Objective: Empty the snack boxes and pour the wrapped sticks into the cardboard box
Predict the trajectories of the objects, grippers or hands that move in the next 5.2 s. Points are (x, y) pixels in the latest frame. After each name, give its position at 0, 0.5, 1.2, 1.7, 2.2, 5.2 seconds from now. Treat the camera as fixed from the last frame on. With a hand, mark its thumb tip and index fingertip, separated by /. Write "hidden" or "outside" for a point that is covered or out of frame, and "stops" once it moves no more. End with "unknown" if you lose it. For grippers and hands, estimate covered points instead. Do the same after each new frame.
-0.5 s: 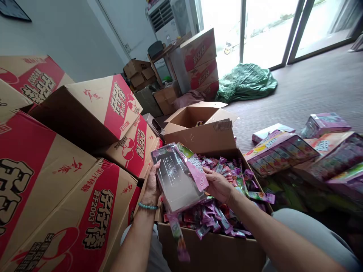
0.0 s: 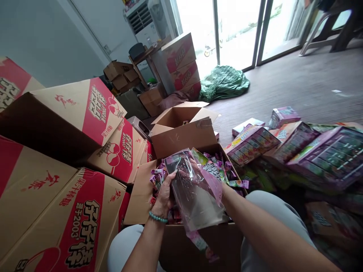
purple snack box: (194, 189) (175, 171) (144, 176) (128, 179) (114, 180) hidden
pile of wrapped snack sticks: (218, 178) (218, 178) (197, 189) (199, 188) (190, 188) (193, 176)
left hand: (177, 172)/(180, 169) (156, 161)/(159, 157) unknown

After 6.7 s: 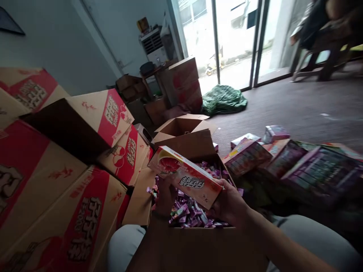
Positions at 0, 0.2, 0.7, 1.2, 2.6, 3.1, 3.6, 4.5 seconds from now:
orange and white snack box: (186, 178) (184, 186) (191, 184) (191, 186) (184, 182) (183, 174) (174, 169) (175, 159)
left hand: (174, 174)/(174, 171) (177, 179)/(173, 170) (176, 166)/(185, 165) (188, 177)/(191, 175) unknown
right hand: (210, 183)/(196, 184) (199, 175)/(194, 177) (192, 171)/(187, 172) (192, 173)/(191, 174) (190, 156)/(188, 162) (199, 153)/(202, 159) (194, 164)/(191, 161) (190, 159)/(193, 145)

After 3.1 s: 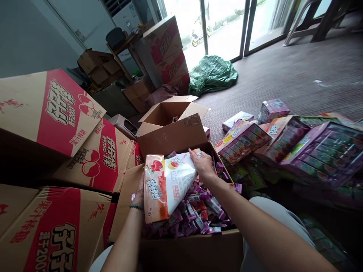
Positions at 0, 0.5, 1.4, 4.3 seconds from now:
orange and white snack box: (169, 184) (158, 176) (155, 168) hidden
right hand: (188, 150)/(193, 156) (180, 174)/(178, 162) (173, 170)/(177, 143) outside

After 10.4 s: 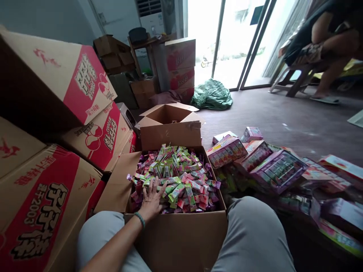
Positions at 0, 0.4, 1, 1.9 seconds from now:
left hand: (161, 205)/(166, 184) (147, 189)/(158, 176) (172, 208)/(172, 187) (164, 167)/(159, 157)

